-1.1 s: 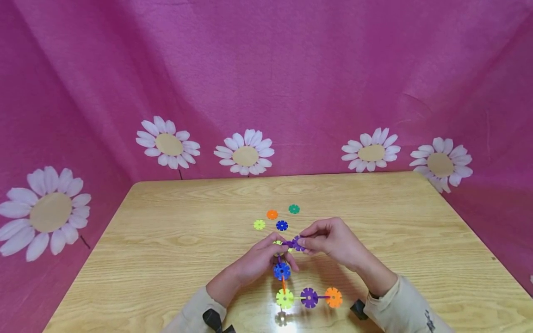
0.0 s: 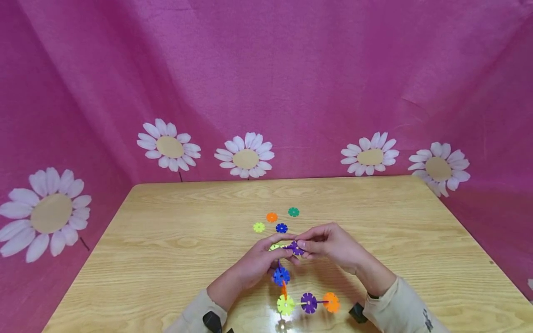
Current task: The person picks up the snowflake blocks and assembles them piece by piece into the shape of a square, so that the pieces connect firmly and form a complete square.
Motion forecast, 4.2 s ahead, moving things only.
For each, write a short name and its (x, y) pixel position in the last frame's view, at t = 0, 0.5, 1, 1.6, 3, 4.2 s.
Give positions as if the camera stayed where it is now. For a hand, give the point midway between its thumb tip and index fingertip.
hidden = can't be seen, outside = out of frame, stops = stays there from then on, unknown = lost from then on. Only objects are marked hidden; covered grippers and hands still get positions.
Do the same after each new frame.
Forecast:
green snowflake block: (293, 212) (293, 212) (293, 212) (293, 212) (295, 213) (303, 240)
right hand: (300, 240) (303, 236) (304, 221) (295, 210) (298, 209) (307, 234)

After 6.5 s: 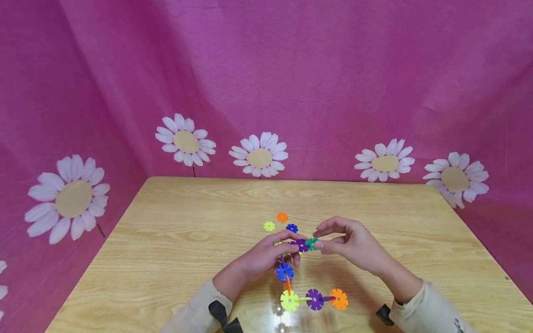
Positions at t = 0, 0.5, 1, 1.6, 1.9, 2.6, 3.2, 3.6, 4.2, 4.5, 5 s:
blue snowflake block: (292, 228) (292, 228) (291, 228) (291, 226) (292, 225) (310, 227) (325, 236) (325, 241) (325, 244) (323, 245) (315, 242)
right hand: (317, 234) (303, 222) (294, 226) (294, 225) (297, 222) (314, 221) (327, 228) (328, 233) (326, 236) (324, 239) (317, 236)

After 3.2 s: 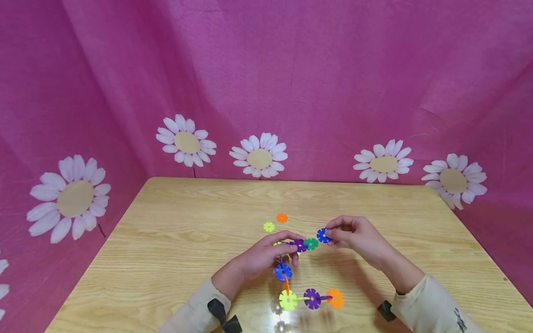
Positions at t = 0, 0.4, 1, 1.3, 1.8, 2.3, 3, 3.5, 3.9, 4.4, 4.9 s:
multicolored snowflake block assembly: (283, 272) (283, 272) (283, 273) (284, 273) (279, 281) (265, 304) (265, 305) (267, 299) (268, 296) (271, 293) (274, 292)
purple snowflake block: (300, 245) (299, 245) (301, 247) (299, 247) (294, 250) (266, 264) (258, 270) (256, 266) (255, 264) stops
green snowflake block: (311, 244) (311, 244) (311, 245) (310, 245) (304, 246) (274, 254) hidden hidden hidden hidden hidden
blue snowflake block: (324, 236) (324, 240) (324, 244) (322, 245) (314, 242) (280, 246) (264, 248) (261, 246) (259, 243) stops
neon yellow snowflake block: hidden hidden hidden hidden hidden hidden (294, 253) (294, 250) (295, 250) (296, 246) (297, 237)
left hand: (303, 240) (303, 240) (304, 241) (303, 241) (298, 245) (274, 240) (272, 243) (269, 239) stops
right hand: (327, 228) (327, 233) (325, 236) (323, 239) (316, 236) (282, 239) (281, 230) (298, 243) (297, 247) (299, 240) (301, 233)

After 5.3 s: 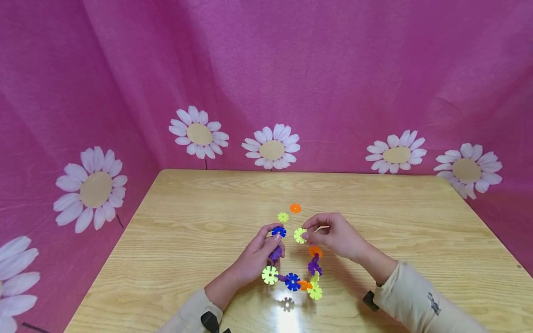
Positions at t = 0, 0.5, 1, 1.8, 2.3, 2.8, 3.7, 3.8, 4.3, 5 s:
neon yellow snowflake block: (301, 236) (294, 239) (292, 238) (289, 237) (286, 237) stops
right hand: (306, 231) (299, 235) (297, 235) (295, 238) (292, 238) (290, 237) (291, 237) (291, 237) (289, 227) (285, 214)

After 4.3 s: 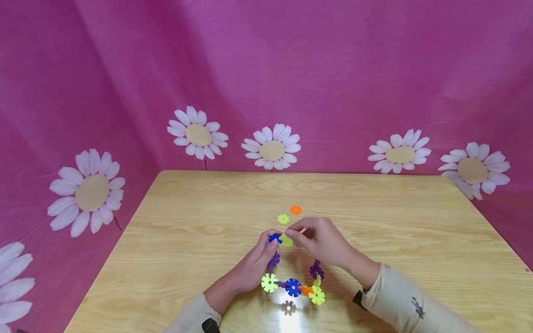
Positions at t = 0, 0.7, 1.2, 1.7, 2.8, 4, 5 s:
neon yellow snowflake block: (283, 219) (282, 217) (285, 217) (295, 224) (300, 246) (295, 238) (295, 240)
right hand: (289, 230) (286, 216) (289, 212) (302, 218) (305, 239) (302, 233) (303, 208)

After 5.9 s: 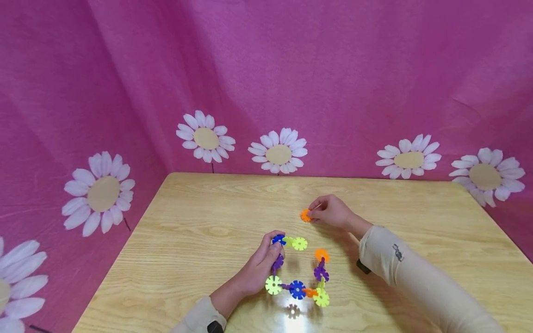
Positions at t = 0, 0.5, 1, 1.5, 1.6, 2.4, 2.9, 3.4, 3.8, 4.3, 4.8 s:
multicolored snowflake block assembly: (297, 290) (297, 287) (297, 287) (297, 288) (297, 288) (300, 288) (300, 284) (300, 283) (300, 279) (303, 283) (306, 285)
orange snowflake block: (306, 215) (313, 224) (317, 239) (314, 246) (313, 246) (311, 245) (309, 241) (310, 241) (308, 238) (313, 240) (317, 240)
right hand: (310, 212) (318, 220) (321, 234) (318, 242) (317, 242) (314, 244) (314, 238) (323, 247) (327, 242) stops

